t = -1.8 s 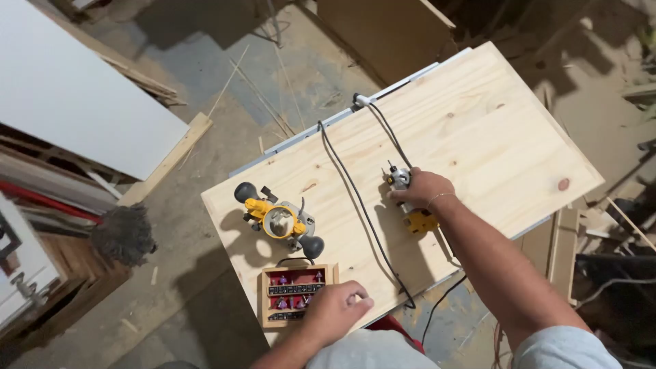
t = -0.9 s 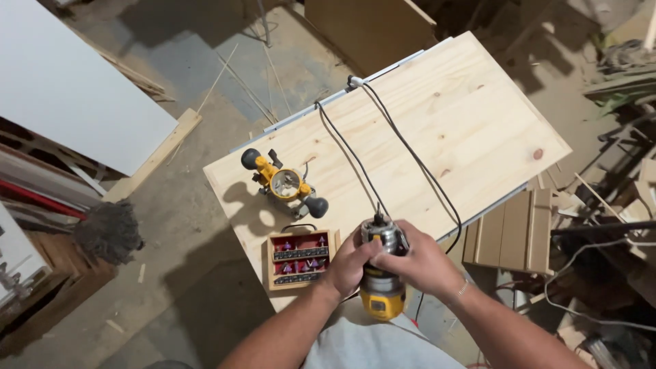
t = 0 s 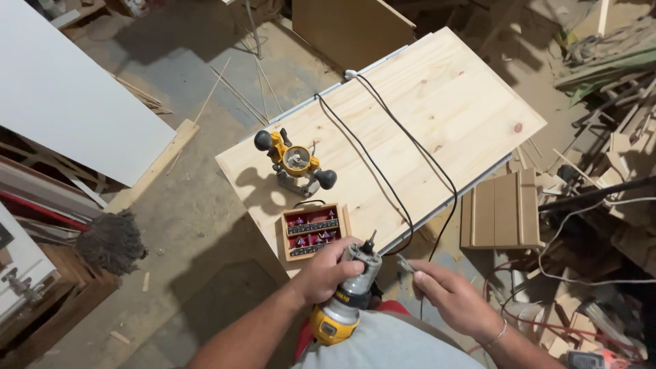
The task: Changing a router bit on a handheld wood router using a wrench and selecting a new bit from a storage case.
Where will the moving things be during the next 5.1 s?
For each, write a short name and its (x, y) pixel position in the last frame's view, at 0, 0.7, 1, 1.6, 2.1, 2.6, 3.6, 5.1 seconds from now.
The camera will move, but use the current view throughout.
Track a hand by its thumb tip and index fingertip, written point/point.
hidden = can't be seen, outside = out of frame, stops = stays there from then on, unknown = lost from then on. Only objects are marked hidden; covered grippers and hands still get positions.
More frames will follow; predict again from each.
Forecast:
yellow and silver router motor: (346, 298) (346, 307) (349, 309) (350, 307) (363, 286) (382, 289) (382, 298) (410, 323)
silver open-end wrench: (409, 268) (393, 265) (396, 270) (397, 270) (408, 247) (411, 240) (407, 247) (418, 282)
black collet nut with router bit: (368, 246) (378, 265) (384, 274) (390, 265) (399, 243) (402, 238) (397, 248) (409, 303)
left hand: (362, 268)/(371, 258) (358, 283)/(379, 275) (364, 297)/(390, 280) (380, 279)/(378, 272) (402, 267)/(392, 254) (408, 262)/(403, 253) (402, 282)/(400, 260) (412, 354)/(434, 315)
right hand: (419, 274)/(402, 270) (396, 269)/(378, 257) (397, 272)/(379, 256) (401, 272)/(390, 261) (412, 254)/(402, 239) (415, 247)/(414, 236) (412, 246)/(425, 247) (443, 297)/(425, 285)

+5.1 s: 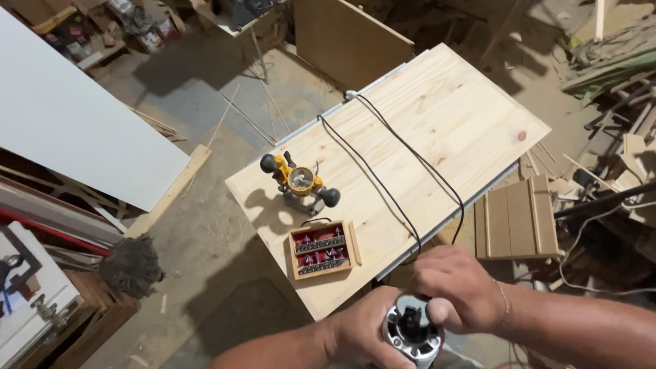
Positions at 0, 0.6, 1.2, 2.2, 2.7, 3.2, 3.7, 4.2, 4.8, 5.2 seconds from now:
yellow and silver router motor: (412, 340) (386, 319) (378, 308) (386, 323) (415, 330) (382, 290) (407, 283) (421, 266) (447, 227) (439, 218)
silver open-end wrench: (415, 299) (412, 245) (404, 263) (407, 257) (411, 261) (390, 255) (411, 221) (415, 200) (421, 173) (447, 157)
black collet nut with router bit: (410, 320) (394, 285) (382, 258) (394, 277) (437, 285) (373, 234) (410, 237) (427, 211) (445, 182) (429, 175)
left hand: outside/(436, 332) (407, 302)/(407, 274) (402, 286)/(391, 265) (403, 315)/(408, 287) (446, 326)/(441, 284) (387, 263)/(386, 252) (429, 262)/(419, 245) (439, 241)/(427, 226) (468, 203)/(450, 199) (452, 193)/(437, 188)
right hand: (437, 313)/(425, 301) (391, 270)/(400, 271) (409, 269)/(404, 255) (416, 231)/(404, 250) (321, 222)/(352, 247) (403, 290)/(403, 293) (388, 179)/(387, 189) (351, 218)/(356, 215) (384, 163)/(384, 165) (463, 115)/(453, 128)

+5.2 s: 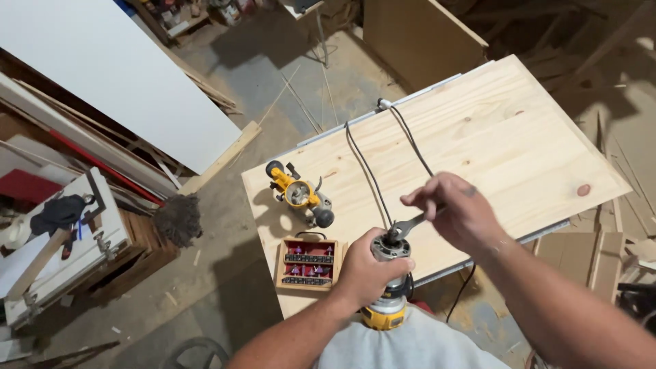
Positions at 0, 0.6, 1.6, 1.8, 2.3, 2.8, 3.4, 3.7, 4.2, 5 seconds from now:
yellow and silver router motor: (387, 286) (374, 291) (374, 296) (380, 296) (388, 291) (385, 295) (386, 299) (385, 298) (384, 294) (383, 286)
silver open-end wrench: (413, 222) (397, 229) hidden hidden hidden (415, 235) stops
black collet nut with router bit: (394, 235) (373, 239) (377, 244) (386, 245) (392, 240) (390, 247) (392, 248) (391, 246) (389, 244) (386, 237)
left hand: (410, 262)/(399, 250) (392, 263)/(383, 254) (397, 269)/(383, 261) (406, 267)/(390, 260) (409, 266)/(398, 257) (406, 275)/(399, 262) (408, 277)/(399, 257) (407, 276)/(401, 254) (404, 272)/(399, 257) (403, 265)/(395, 254)
right hand: (440, 181)/(425, 193) (385, 227)/(397, 230) (379, 246)/(372, 247) (381, 240)/(383, 240) (389, 227)/(396, 237) (403, 235)/(394, 234) (402, 255)/(378, 230) (394, 258)/(372, 236) (395, 249)/(372, 228) (566, 326)/(565, 320)

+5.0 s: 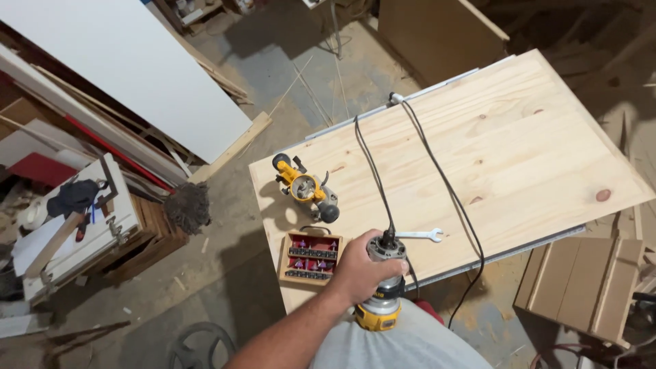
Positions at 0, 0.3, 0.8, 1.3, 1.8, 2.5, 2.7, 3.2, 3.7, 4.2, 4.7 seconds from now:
black collet nut with router bit: (388, 237) (397, 235) (404, 236) (405, 243) (399, 241) (399, 246) stops
left hand: (405, 266)/(397, 255) (413, 266)/(405, 253) (415, 272)/(407, 250) (415, 277)/(411, 254) (413, 277)/(407, 254) (408, 283)/(406, 257) stops
right hand: (573, 337)/(572, 330) (458, 295)/(465, 278) (407, 238)/(401, 242) (408, 240)/(393, 231) (401, 232)/(399, 237) (399, 242)/(403, 241) (403, 237)/(403, 243) (406, 235)/(407, 240) (404, 232)/(398, 237) (404, 236)/(395, 227) (400, 239)/(399, 242)

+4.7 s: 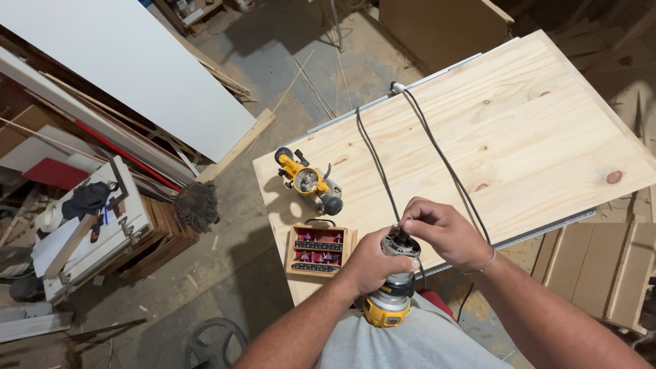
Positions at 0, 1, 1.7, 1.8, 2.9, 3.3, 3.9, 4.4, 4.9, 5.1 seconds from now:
yellow and silver router motor: (392, 284) (382, 283) (327, 326) (325, 328) (273, 311) (339, 278) (388, 236) (398, 252) (388, 276) (391, 273)
black collet nut with router bit: (403, 234) (418, 235) (389, 294) (387, 298) (357, 305) (418, 273) (459, 250) (476, 248) (463, 256) (458, 261)
left hand: (412, 268)/(410, 243) (420, 272)/(408, 248) (367, 326)/(365, 312) (363, 326)/(364, 312) (287, 322)/(311, 293) (366, 264)/(365, 243) (420, 218)/(399, 211) (423, 261)/(412, 234) (412, 284)/(401, 252) (415, 285)/(401, 255)
right hand: (403, 225)/(402, 229) (419, 224)/(435, 241) (384, 302)/(385, 296) (383, 308)/(372, 289) (358, 309)/(350, 317) (421, 280)/(411, 279) (465, 256)/(458, 256) (481, 253)/(474, 251) (468, 259)/(462, 257) (463, 264)/(458, 263)

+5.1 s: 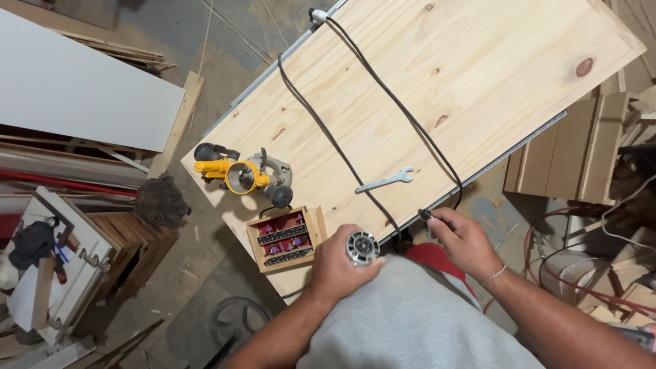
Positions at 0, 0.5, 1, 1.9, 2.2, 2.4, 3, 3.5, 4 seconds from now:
yellow and silver router motor: (358, 254) (265, 334) outside (339, 245) (346, 224) (346, 218) (343, 210) stops
black collet nut with router bit: (425, 215) (413, 258) (395, 308) (411, 301) (417, 284) (418, 278) (415, 313) (362, 354) outside
left hand: (382, 267)/(362, 236) (303, 321)/(287, 317) outside (346, 218)/(335, 222) (354, 193)/(337, 202) (364, 192)/(333, 191) (364, 240)/(347, 224) outside/(362, 351) outside
right hand: (431, 218)/(425, 217) (417, 264)/(417, 282) (398, 316)/(393, 318) (414, 308)/(411, 322) (421, 290)/(421, 308) (421, 282)/(415, 283) (414, 311)/(406, 321) (368, 354)/(380, 363) outside

